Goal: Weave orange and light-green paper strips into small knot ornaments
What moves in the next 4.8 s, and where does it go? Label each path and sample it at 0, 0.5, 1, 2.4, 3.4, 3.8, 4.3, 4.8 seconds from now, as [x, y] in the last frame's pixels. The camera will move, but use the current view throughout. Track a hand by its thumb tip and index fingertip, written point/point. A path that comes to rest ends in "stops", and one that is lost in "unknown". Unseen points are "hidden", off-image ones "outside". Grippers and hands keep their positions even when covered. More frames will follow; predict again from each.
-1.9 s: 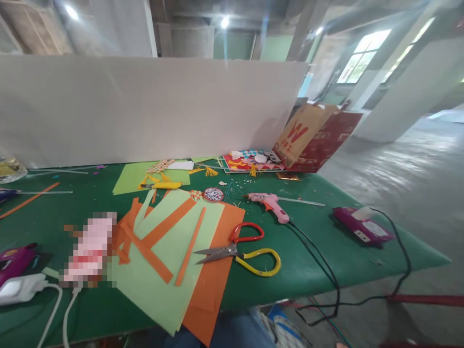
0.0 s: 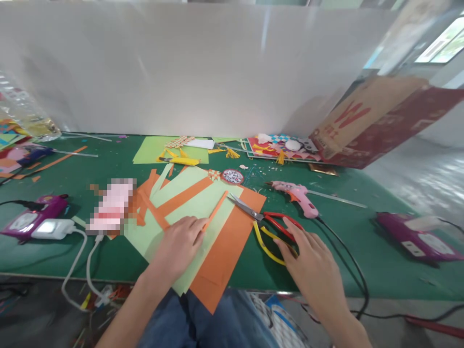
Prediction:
scissors with red and yellow handles: [262, 218] [262, 216] [261, 217] [285, 224] stops
orange paper strip: [160, 219] [160, 219] [159, 219] [166, 221] [222, 285] [228, 242] [222, 245] [217, 247]
narrow folded orange paper strip: [211, 217] [202, 247] stops
left hand: [200, 230]/[209, 224] [179, 200]/[183, 189] [182, 194]/[188, 189] [162, 218]/[167, 226] [243, 241]/[244, 249] [249, 214]/[244, 231] [239, 204]/[239, 217] [233, 209]/[232, 224]
right hand: [279, 237]/[280, 217] [276, 236]/[272, 221] [265, 238]/[258, 224] [255, 249]/[243, 237] [240, 228]/[222, 232] [230, 195]/[217, 197] [222, 195]/[214, 198] [226, 198]/[221, 202]

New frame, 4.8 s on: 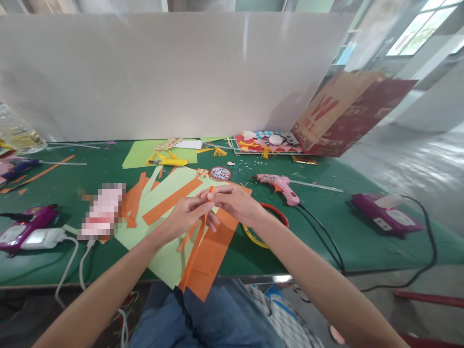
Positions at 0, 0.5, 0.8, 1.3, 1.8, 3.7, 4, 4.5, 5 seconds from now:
right hand: [207, 194]/[204, 199] [207, 194]/[206, 196] [206, 197]/[206, 201] [207, 195]/[200, 195] [206, 196]/[201, 199] [204, 192]/[211, 204] [205, 192]/[215, 205] [205, 191]/[213, 202] [204, 194]/[213, 202]

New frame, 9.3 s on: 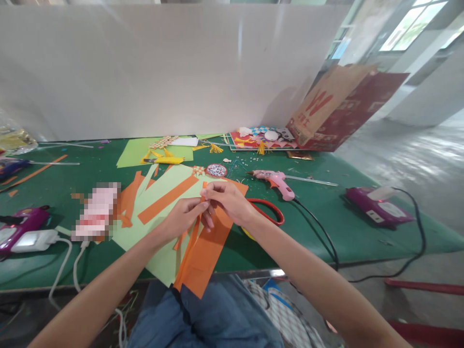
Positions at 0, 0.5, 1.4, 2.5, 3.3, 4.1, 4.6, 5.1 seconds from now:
orange paper strip: [194, 232] [195, 229] [197, 222] [199, 207] [200, 206] [190, 192] [195, 198] [191, 190]
left hand: [213, 202]/[210, 218] [210, 199]/[213, 212] [213, 201]/[213, 218] [121, 186]/[105, 172] [163, 171]/[162, 167] [196, 184]/[199, 198] [200, 187]/[200, 202] [196, 184]/[195, 199]
right hand: [199, 192]/[211, 200] [199, 190]/[212, 201] [208, 180]/[216, 190] [202, 186]/[209, 194] [203, 186]/[210, 194] [193, 178]/[198, 187] [196, 182]/[203, 193] [190, 181]/[199, 190]

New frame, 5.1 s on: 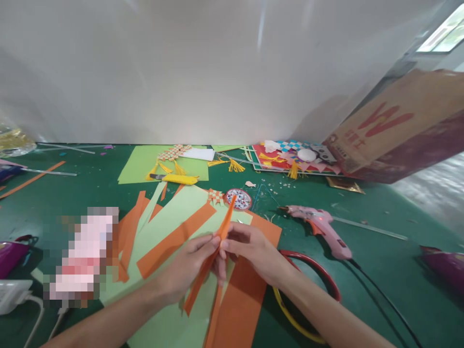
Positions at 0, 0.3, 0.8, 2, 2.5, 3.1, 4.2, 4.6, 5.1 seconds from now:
orange paper strip: [217, 248] [217, 256] [226, 262] [225, 254] [232, 250] [230, 242] [235, 250] [235, 244] [240, 237]
left hand: [223, 237]/[221, 262] [222, 239]/[228, 260] [229, 252]/[232, 268] [232, 256]/[231, 271] [237, 259]/[231, 280] [234, 258]/[229, 271] [237, 256]/[237, 275] [237, 258]/[238, 277] [232, 249]/[242, 270]
right hand: [218, 241]/[227, 248] [218, 238]/[223, 244] [225, 248]/[237, 252] [225, 250]/[236, 254] [234, 245]/[244, 250] [225, 249]/[236, 252] [230, 255]/[233, 254] [230, 251]/[239, 254] [235, 243]/[243, 247]

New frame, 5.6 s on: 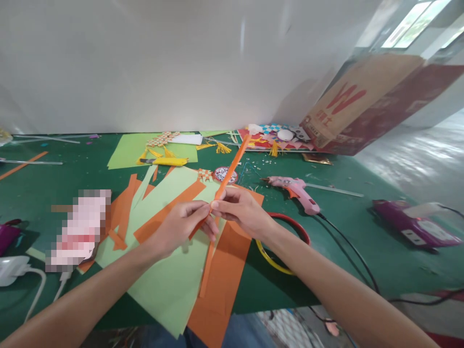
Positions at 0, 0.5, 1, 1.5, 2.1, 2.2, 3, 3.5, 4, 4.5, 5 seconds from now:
orange paper strip: [220, 191] [226, 189] [227, 187] [224, 184] [222, 180] [222, 180] [230, 175] [235, 173] [243, 169] [240, 170] [247, 167]
left hand: [215, 204]/[215, 224] [219, 207]/[218, 228] [212, 208]/[212, 227] [210, 208]/[212, 228] [210, 208]/[214, 224] [210, 208]/[214, 224] [211, 207]/[216, 223] [214, 208]/[218, 223] [215, 206]/[219, 221] [212, 207]/[219, 220] [212, 207]/[220, 212]
right hand: [210, 203]/[221, 208] [212, 201]/[219, 207] [211, 201]/[220, 208] [210, 198]/[222, 206] [208, 200]/[219, 206] [208, 202]/[219, 207] [214, 196]/[222, 203] [213, 197]/[224, 205] [215, 194]/[226, 202] [211, 200]/[220, 207] [215, 198]/[221, 205]

